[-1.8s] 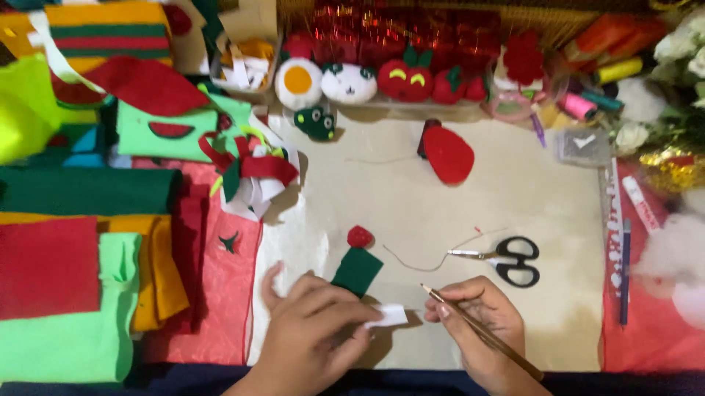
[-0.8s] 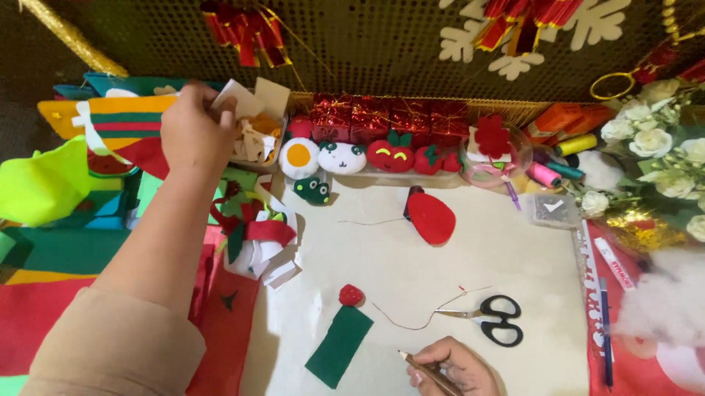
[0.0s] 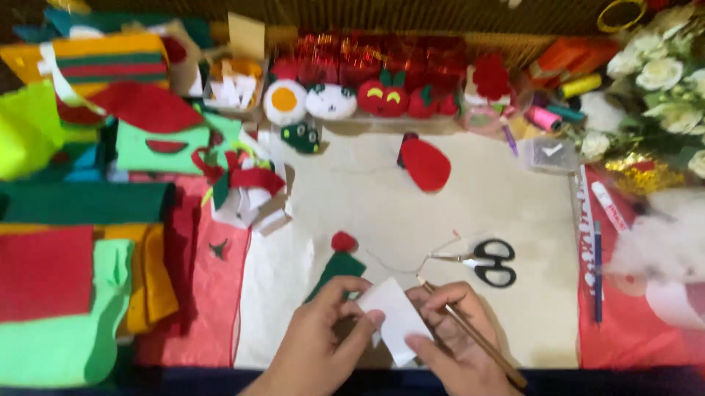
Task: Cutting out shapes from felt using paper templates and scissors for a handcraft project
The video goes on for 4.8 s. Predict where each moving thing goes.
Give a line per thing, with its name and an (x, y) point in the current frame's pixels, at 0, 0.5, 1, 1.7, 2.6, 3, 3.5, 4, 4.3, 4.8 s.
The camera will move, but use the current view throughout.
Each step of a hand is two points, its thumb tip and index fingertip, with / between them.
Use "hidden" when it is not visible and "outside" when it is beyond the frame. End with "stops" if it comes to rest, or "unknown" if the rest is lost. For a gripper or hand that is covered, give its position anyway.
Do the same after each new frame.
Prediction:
white paper template sheet: (394, 319) (395, 326) (395, 326) (394, 306) (388, 306) (392, 310) (389, 312) stops
brown pencil: (473, 333) (470, 328) (476, 326) (440, 352) (446, 340) (451, 335) (486, 334) (446, 349) (443, 351) (435, 345)
left hand: (377, 314)/(371, 292) (383, 322)/(380, 307) (390, 328)/(388, 307) (383, 316)/(384, 309) (383, 346)/(387, 332) (385, 337)/(382, 316) (384, 340)/(395, 309) stops
right hand: (413, 337)/(429, 311) (416, 342)/(433, 314) (408, 330)/(434, 316) (398, 315)/(410, 321) (404, 322)/(403, 313) (411, 320)/(415, 324) (430, 317)/(417, 292) (400, 335)/(411, 347) (400, 333)/(413, 347) (393, 329)/(402, 342)

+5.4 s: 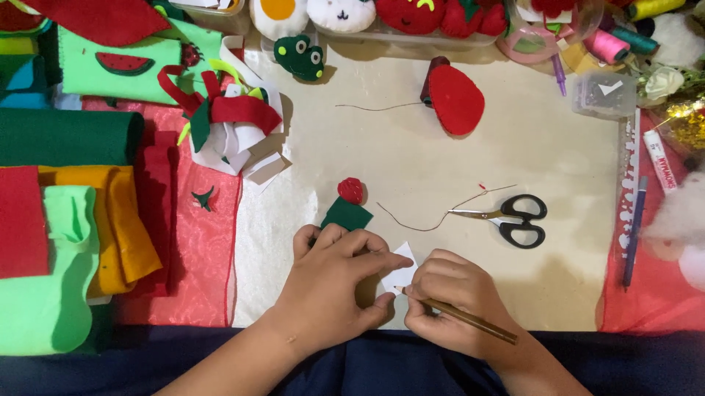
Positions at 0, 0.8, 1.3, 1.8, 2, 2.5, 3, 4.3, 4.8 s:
brown pencil: (457, 315) (457, 310) (460, 312) (463, 314) (464, 311) (467, 310) (473, 311) (478, 316) (479, 317)
right hand: (415, 290)/(426, 307) (412, 285)/(429, 304) (422, 282)/(429, 300) (421, 286)/(441, 305) (424, 283)/(435, 300) (428, 277)/(445, 297) (430, 287)/(444, 300) (440, 286)/(457, 300) (442, 290)/(456, 301)

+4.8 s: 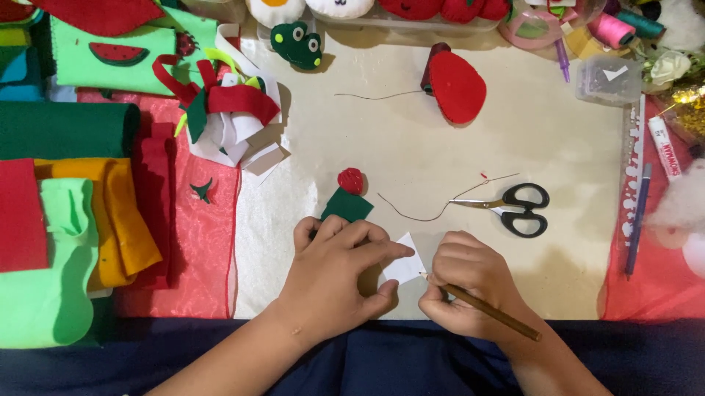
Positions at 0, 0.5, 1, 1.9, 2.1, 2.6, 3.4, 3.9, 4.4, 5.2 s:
white paper template sheet: (402, 262) (403, 260) (404, 266) (432, 325) (433, 364) outside outside outside outside outside
brown pencil: (480, 306) (493, 296) (547, 177) (491, 145) stops
black-handled scissors: (503, 207) (503, 207) (503, 207) (503, 207) (503, 207) (522, 247) outside outside outside outside
left hand: (394, 285)/(410, 257) (395, 287)/(409, 256) (388, 292)/(386, 249) (422, 342)/(387, 379) (420, 377)/outside outside outside outside outside outside
right hand: (443, 280)/(458, 291) (442, 277)/(456, 287) (533, 237)/(513, 222) (490, 319)/(509, 303) (532, 240)/(535, 207) (517, 274)/(541, 259) outside outside outside outside

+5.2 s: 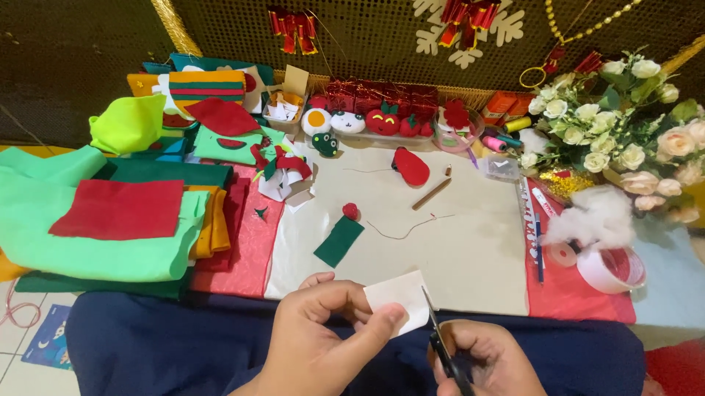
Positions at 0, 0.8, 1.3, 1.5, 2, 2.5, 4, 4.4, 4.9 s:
white paper template sheet: (398, 303) (402, 287) (405, 293) (407, 297) (427, 291) (418, 297) (423, 329) (426, 336) (429, 318)
black-handled scissors: (438, 339) (426, 346) (434, 350) (439, 355) (445, 353) (429, 353) (444, 374) (449, 375) (450, 364)
left hand: (399, 311)/(372, 334) (384, 302)/(377, 281) (389, 310)/(378, 268) (392, 313)/(382, 263) (380, 314)/(373, 265) (398, 322)/(398, 348) (404, 341)/(394, 375) (409, 350)/(395, 381) (417, 340)/(411, 369)
right hand: (442, 388)/(449, 380) outside/(433, 395) (426, 394)/outside (439, 387)/(469, 386) (444, 393)/outside (428, 384)/outside outside/(468, 391) outside outside/(447, 388)

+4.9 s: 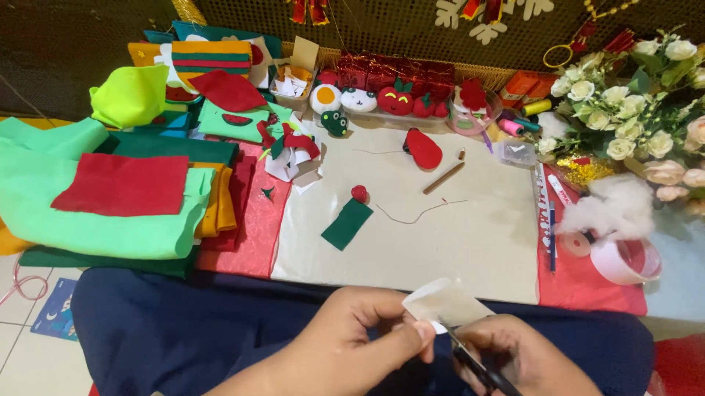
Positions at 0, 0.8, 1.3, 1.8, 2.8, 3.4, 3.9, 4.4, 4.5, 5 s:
white paper template sheet: (445, 306) (429, 300) (420, 296) (416, 293) (418, 298) (421, 298) (420, 340) (414, 350) (413, 353) (407, 368)
black-handled scissors: (463, 352) (453, 342) (442, 337) (438, 336) (445, 339) (460, 345) (457, 368) (455, 377) (454, 379) (452, 394)
left hand: (432, 328)/(426, 357) (432, 319)/(394, 337) (428, 315)/(407, 333) (426, 315)/(413, 324) (408, 302)/(397, 301) (408, 315)/(423, 287) (402, 351)/(437, 324) (401, 359)/(437, 338) (399, 362)/(437, 342) (383, 377)/(433, 367)
right hand: (470, 389)/(457, 375) (476, 388)/(447, 384) (457, 385)/(430, 380) (442, 382)/(423, 375) (455, 392)/(467, 384) (459, 378)/(488, 386) outside/(499, 394) outside/(508, 392) outside/(510, 387) outside/(508, 395)

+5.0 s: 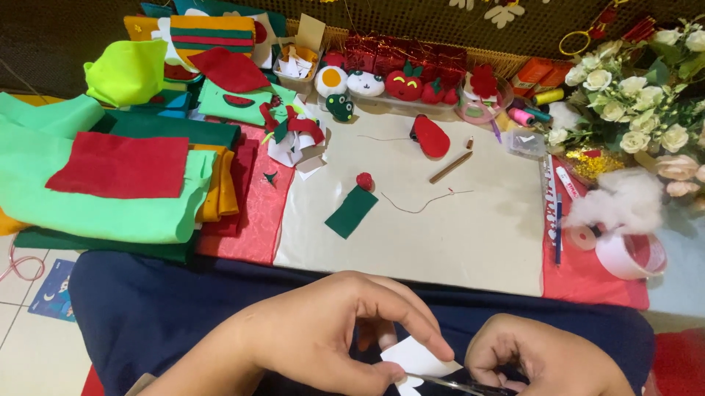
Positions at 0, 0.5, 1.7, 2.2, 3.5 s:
white paper template sheet: (420, 361) (417, 373) (398, 226) (391, 240) (351, 190)
black-handled scissors: (460, 386) (460, 392) (438, 213) (435, 210) (429, 193)
left hand: (394, 369)/(447, 361) (399, 384)/(450, 378) (372, 233)/(357, 244) (384, 237)/(389, 225) (341, 202)/(340, 177)
right hand: outside/(515, 387) outside/(516, 386) (416, 229)/(441, 220) (406, 234)/(430, 223) (441, 97)/(455, 79)

